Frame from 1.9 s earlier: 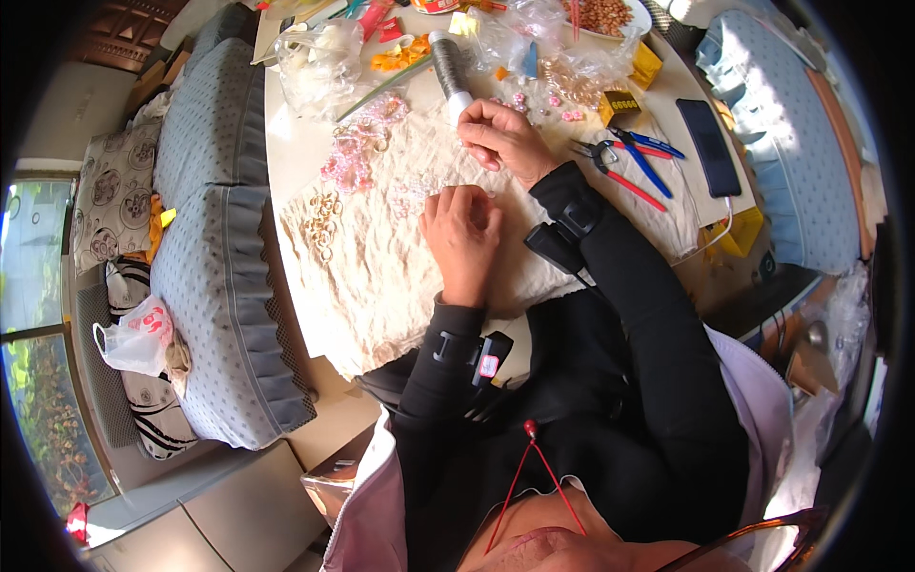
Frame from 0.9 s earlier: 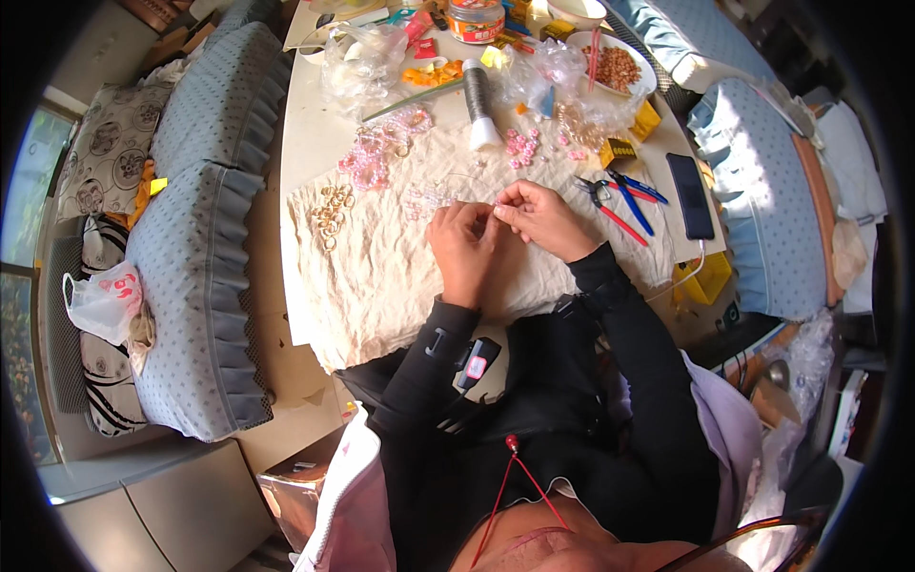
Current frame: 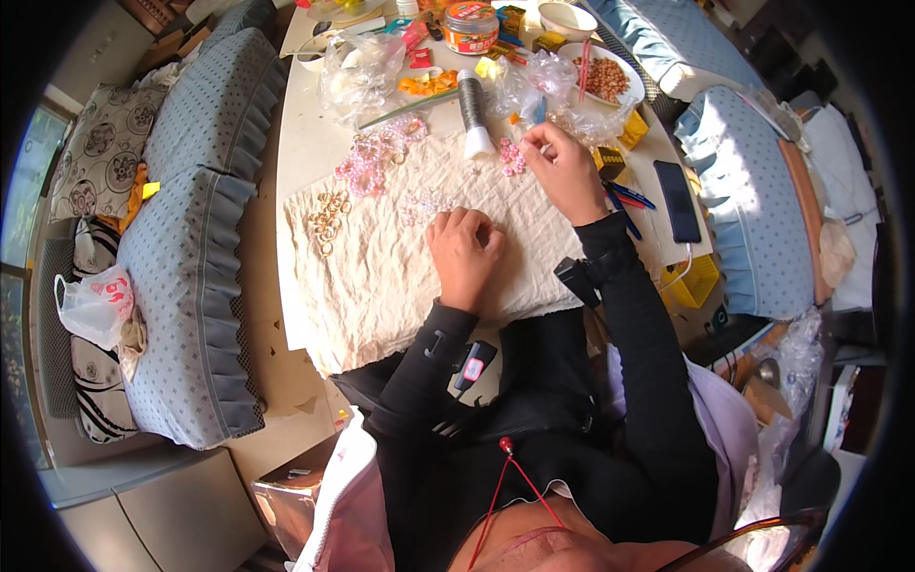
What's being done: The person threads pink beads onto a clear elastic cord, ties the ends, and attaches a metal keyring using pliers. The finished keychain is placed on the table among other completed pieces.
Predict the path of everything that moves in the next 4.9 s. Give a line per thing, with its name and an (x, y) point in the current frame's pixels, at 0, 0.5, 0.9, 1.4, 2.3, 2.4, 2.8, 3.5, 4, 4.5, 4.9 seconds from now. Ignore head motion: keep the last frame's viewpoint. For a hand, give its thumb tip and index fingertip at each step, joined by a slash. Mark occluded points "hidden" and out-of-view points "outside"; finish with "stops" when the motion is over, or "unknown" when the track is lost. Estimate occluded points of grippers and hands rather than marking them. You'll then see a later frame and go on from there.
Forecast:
left hand: (491, 230)/(485, 231) (489, 226)/(485, 225) (414, 241)/(416, 226) (394, 230)/(402, 221) (406, 222)/(407, 211) (408, 223)/(407, 212) (411, 224)/(407, 218) (399, 183)/(406, 179) (407, 179)/(415, 174) (416, 185)/(422, 179) (437, 210)/(439, 200)
right hand: (522, 151)/(526, 145) (477, 187)/(478, 183) (477, 189)/(479, 184) (483, 186)/(487, 183) (494, 176)/(495, 168) (495, 178)/(496, 169) (485, 187)/(490, 182) (467, 196)/(472, 192) (465, 208)/(469, 202) stops

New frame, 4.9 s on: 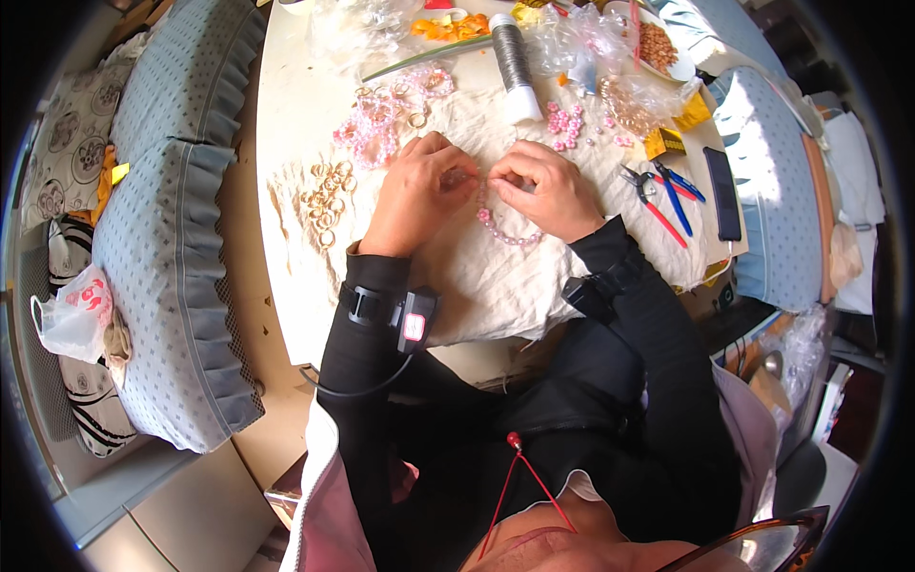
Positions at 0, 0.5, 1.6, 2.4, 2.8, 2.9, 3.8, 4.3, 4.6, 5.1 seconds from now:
pink bead strand on clear cord: (500, 236) (499, 236) (497, 226) (494, 214) (527, 166) (524, 164) (495, 197) (496, 191) (498, 185) (506, 183)
left hand: (466, 185)/(469, 174) (469, 177)/(468, 168) (501, 135)/(489, 133) (510, 151)/(508, 136) (505, 165)/(515, 164) (497, 159)/(509, 156) (477, 134)/(484, 134) (481, 134)/(484, 132) (499, 136)/(503, 134) (500, 150)/(503, 139)
right hand: (498, 185)/(502, 179) (494, 180)/(496, 174) (528, 135)/(534, 133) (519, 130)/(516, 128) (540, 121)/(541, 119) (538, 124)/(539, 122) (506, 169)/(513, 172) (511, 153)/(515, 153) (508, 154)/(513, 147) (517, 147)/(525, 143)

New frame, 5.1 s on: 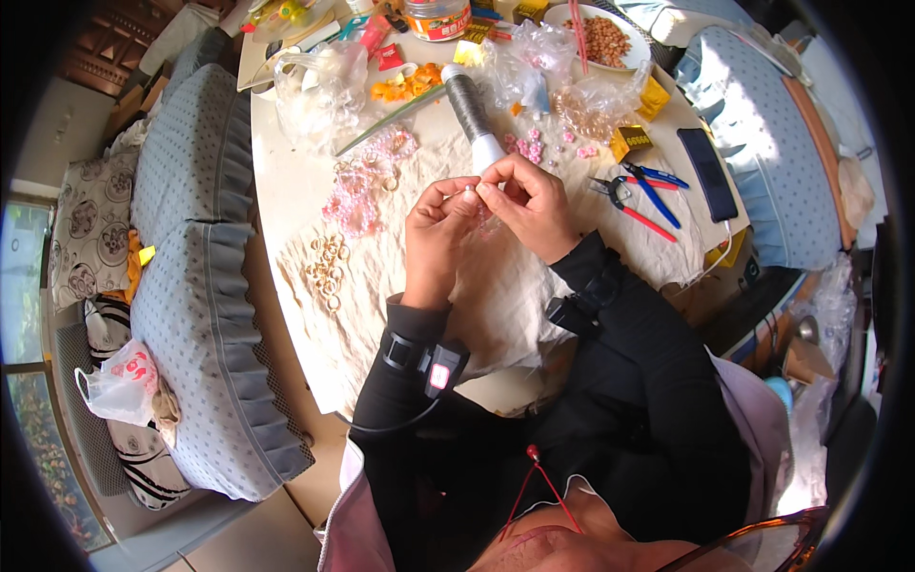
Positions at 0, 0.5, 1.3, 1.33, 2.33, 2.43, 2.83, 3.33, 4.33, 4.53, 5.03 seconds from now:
pink bead strand on clear cord: (479, 225) (469, 223) (470, 228) (470, 228) (483, 226) (481, 228) (482, 247) (476, 227) (453, 271) (446, 281) (458, 278)
left hand: (467, 194)/(471, 182) (445, 191)/(458, 173) (461, 196)/(463, 179) (461, 196)/(463, 179) (458, 193)/(467, 190) (461, 196)/(470, 196) (476, 205)/(484, 211) (468, 199)/(478, 198) (465, 223)/(471, 227) (462, 234)/(467, 239) (463, 221)/(473, 225)
right hand: (480, 189)/(487, 183) (477, 204)/(483, 206) (480, 203)/(491, 207) (480, 204)/(491, 207) (480, 189)/(480, 183) (483, 184)/(482, 179) (479, 186)/(476, 189) (489, 174)/(483, 177) (482, 197)/(471, 182) (479, 210)/(468, 200) (483, 216)/(474, 214)

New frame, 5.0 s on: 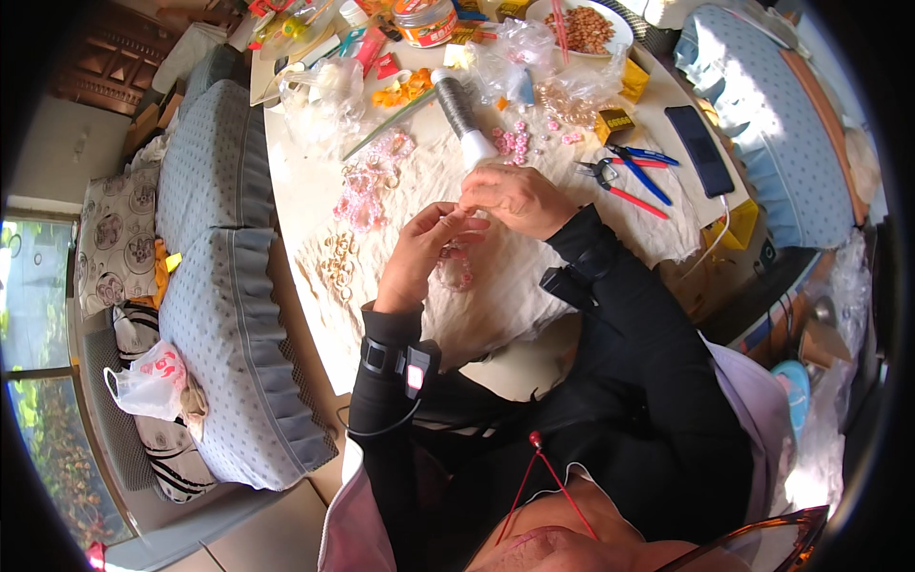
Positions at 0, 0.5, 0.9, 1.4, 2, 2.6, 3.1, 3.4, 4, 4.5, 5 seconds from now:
pink bead strand on clear cord: (456, 265) (453, 267) (457, 280) (464, 282) (471, 285) (472, 286) (472, 287) (473, 284) (462, 274) (484, 263) (481, 269)
blue-handled pliers: (638, 162) (638, 162) (633, 159) (560, 196) (498, 231) (498, 231) (499, 232) (503, 231) (582, 179) stops
left hand: (457, 211)/(468, 215) (447, 219)/(451, 225) (448, 224)/(449, 230) (450, 228)/(450, 231) (458, 228)/(459, 232) (463, 231)/(465, 232) (463, 231)/(465, 232) (463, 231)/(466, 232) (439, 226)/(444, 218) (451, 227)/(456, 218) (473, 237)/(477, 238)
right hand: (475, 206)/(467, 204) (496, 195)/(487, 188) (642, 185)/(656, 144) (580, 217)/(563, 195) (515, 238)/(502, 225) (519, 231)/(505, 229) (517, 237)/(505, 229) (517, 237)/(503, 216) (524, 206)/(516, 194) (464, 227)/(460, 226) (466, 219)/(465, 219)

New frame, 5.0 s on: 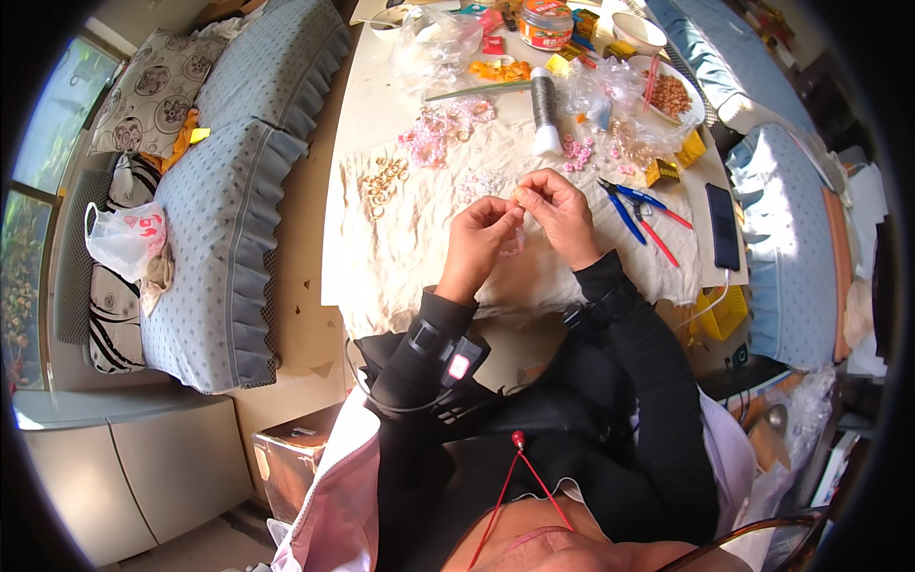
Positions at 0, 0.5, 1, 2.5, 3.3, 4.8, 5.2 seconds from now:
pink bead strand on clear cord: (512, 240) (515, 229) (537, 233) (538, 217) stops
left hand: (517, 210)/(518, 214) (489, 197)/(495, 192) (528, 162)/(535, 160) (475, 177)/(483, 171) (490, 204)/(490, 196) (516, 167)/(515, 165) (514, 167)/(520, 165)
right hand: (519, 191)/(518, 191) (516, 186)/(518, 186) (537, 182)/(542, 185) (541, 173)/(544, 174) (528, 181)/(532, 178) (527, 177)/(530, 172) (534, 175)/(542, 168)

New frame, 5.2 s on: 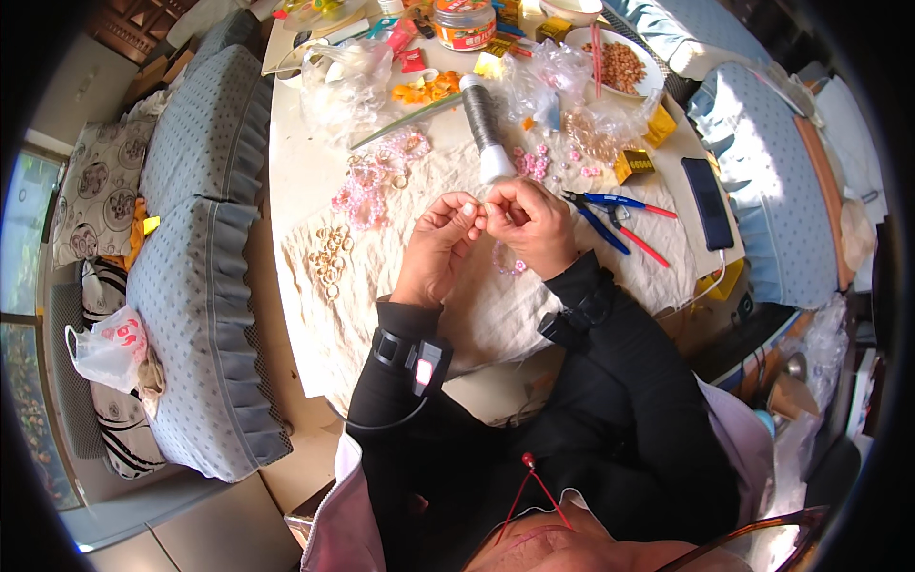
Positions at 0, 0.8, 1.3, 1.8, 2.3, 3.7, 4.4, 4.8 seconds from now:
pink bead strand on clear cord: (509, 260) (509, 264) (507, 265) (508, 259) (508, 259) (506, 252) (485, 262) (488, 260)
right hand: (488, 210)/(496, 200) (484, 212)/(496, 207) (483, 211)/(494, 204) (486, 206)/(493, 200) (486, 206)/(493, 202) (483, 210)/(480, 202) (502, 188)/(491, 194) (497, 195)/(491, 197)

